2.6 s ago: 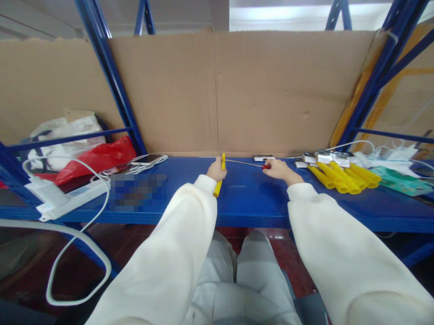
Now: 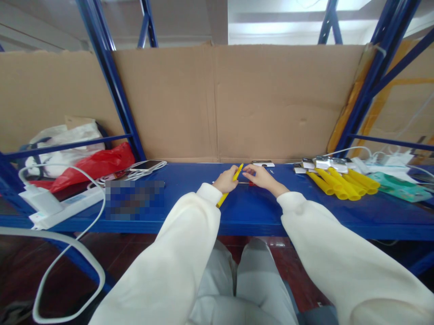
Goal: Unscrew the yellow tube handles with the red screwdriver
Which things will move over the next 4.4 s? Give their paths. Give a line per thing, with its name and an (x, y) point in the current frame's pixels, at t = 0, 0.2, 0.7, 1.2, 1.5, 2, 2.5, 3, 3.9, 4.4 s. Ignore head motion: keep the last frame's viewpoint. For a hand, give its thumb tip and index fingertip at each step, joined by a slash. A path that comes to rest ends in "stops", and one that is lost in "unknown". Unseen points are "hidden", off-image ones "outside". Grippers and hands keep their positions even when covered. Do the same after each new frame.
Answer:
yellow T-shaped tube handle: (231, 185) (232, 185) (233, 185) (232, 185) (233, 185) (232, 185) (231, 185) (231, 185) (245, 171) (222, 174)
small silver screw: hidden hidden hidden hidden hidden (246, 171) (273, 172) stops
left hand: (237, 181)/(240, 173) (237, 182)/(242, 173) (239, 182)/(242, 173) (239, 183)/(243, 173) (239, 182)/(243, 173) (239, 181)/(241, 172) (239, 180)/(240, 171) (240, 179)/(240, 170) (253, 163)/(252, 157) (228, 173)/(242, 166)
right hand: (242, 173)/(241, 172) (243, 173)/(241, 174) (244, 171)/(242, 175) (245, 171)/(244, 176) (244, 171)/(245, 177) (247, 172)/(245, 175) (276, 175)/(275, 175) (277, 171)/(275, 171) (275, 167)/(270, 167) unknown

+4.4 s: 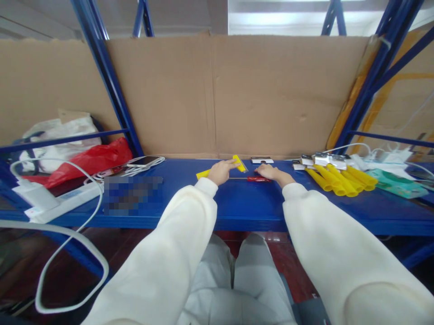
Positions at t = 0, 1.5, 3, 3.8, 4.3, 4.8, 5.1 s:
small yellow clamp plate: (239, 163) (242, 167) (247, 172) (249, 173) (260, 155) (254, 170) (252, 169)
left hand: (227, 169)/(241, 162) (229, 172)/(242, 168) (234, 174)/(245, 171) (236, 176)/(246, 175) (228, 170)/(237, 165) stops

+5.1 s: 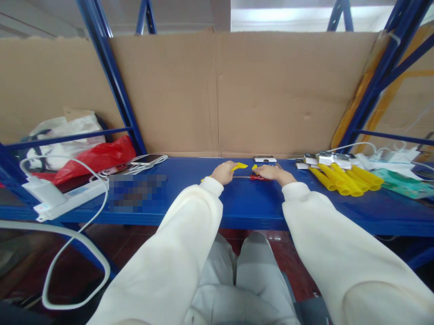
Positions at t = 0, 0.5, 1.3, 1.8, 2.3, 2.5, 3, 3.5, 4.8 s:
yellow T-shaped tube handle: (227, 171) (226, 171) (229, 172) (234, 170) (248, 164) (249, 164) (253, 163) (249, 159) (249, 163)
left hand: (231, 172)/(240, 166) (232, 172)/(240, 166) (233, 173)/(242, 167) (234, 173)/(241, 157) (237, 173)/(242, 160) (238, 173)/(242, 160) (239, 174)/(243, 164) (238, 169)/(239, 162) (253, 171)/(250, 168)

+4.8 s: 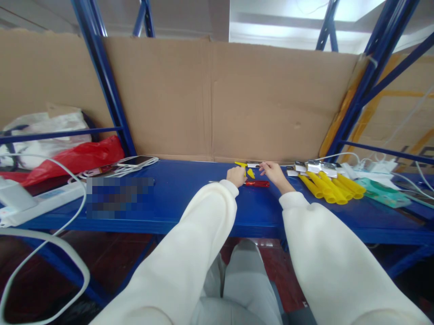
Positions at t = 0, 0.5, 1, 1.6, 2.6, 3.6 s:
right hand: (258, 161)/(258, 167) (259, 162)/(258, 167) (258, 163)/(258, 168) (257, 162)/(258, 168) (260, 164)/(258, 169) (253, 178)/(249, 178)

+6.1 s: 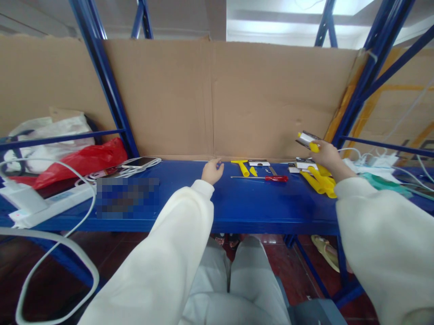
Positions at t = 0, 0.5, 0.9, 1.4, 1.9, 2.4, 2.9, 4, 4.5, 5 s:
yellow T-shaped tube handle: (321, 158) (246, 169) (247, 174) (244, 176) (232, 176) (206, 164) (210, 173) (220, 176) stops
black and white packaging card: (309, 141) (234, 151) (232, 158) (232, 159) (227, 160) (228, 168) (243, 157) hidden (259, 161) (259, 162)
left hand: (221, 164)/(223, 159) (225, 160)/(225, 154) (226, 164)/(226, 165) (239, 170)/(237, 164) (226, 153)/(226, 159) (199, 155)/(205, 156) (210, 162)/(208, 158) (226, 167)/(219, 161) stops
right hand: (311, 152)/(310, 142) (239, 164)/(233, 154) (239, 171)/(234, 159) (236, 172)/(233, 160) (235, 164)/(237, 167) (235, 161)/(240, 167) (253, 156)/(256, 152) unknown

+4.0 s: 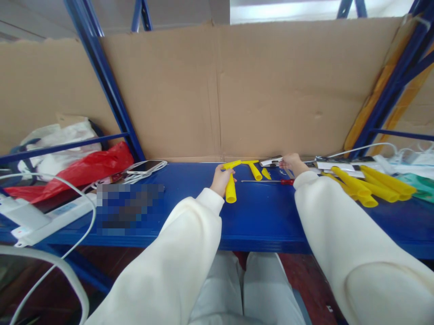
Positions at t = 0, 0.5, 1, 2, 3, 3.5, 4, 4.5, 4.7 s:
yellow T-shaped tube handle: (231, 182) (231, 184) (230, 183) (224, 189) (225, 192) stops
left hand: (235, 170)/(228, 163) (236, 171)/(229, 163) (234, 172)/(230, 164) (231, 174)/(235, 176) (235, 181)/(231, 183) stops

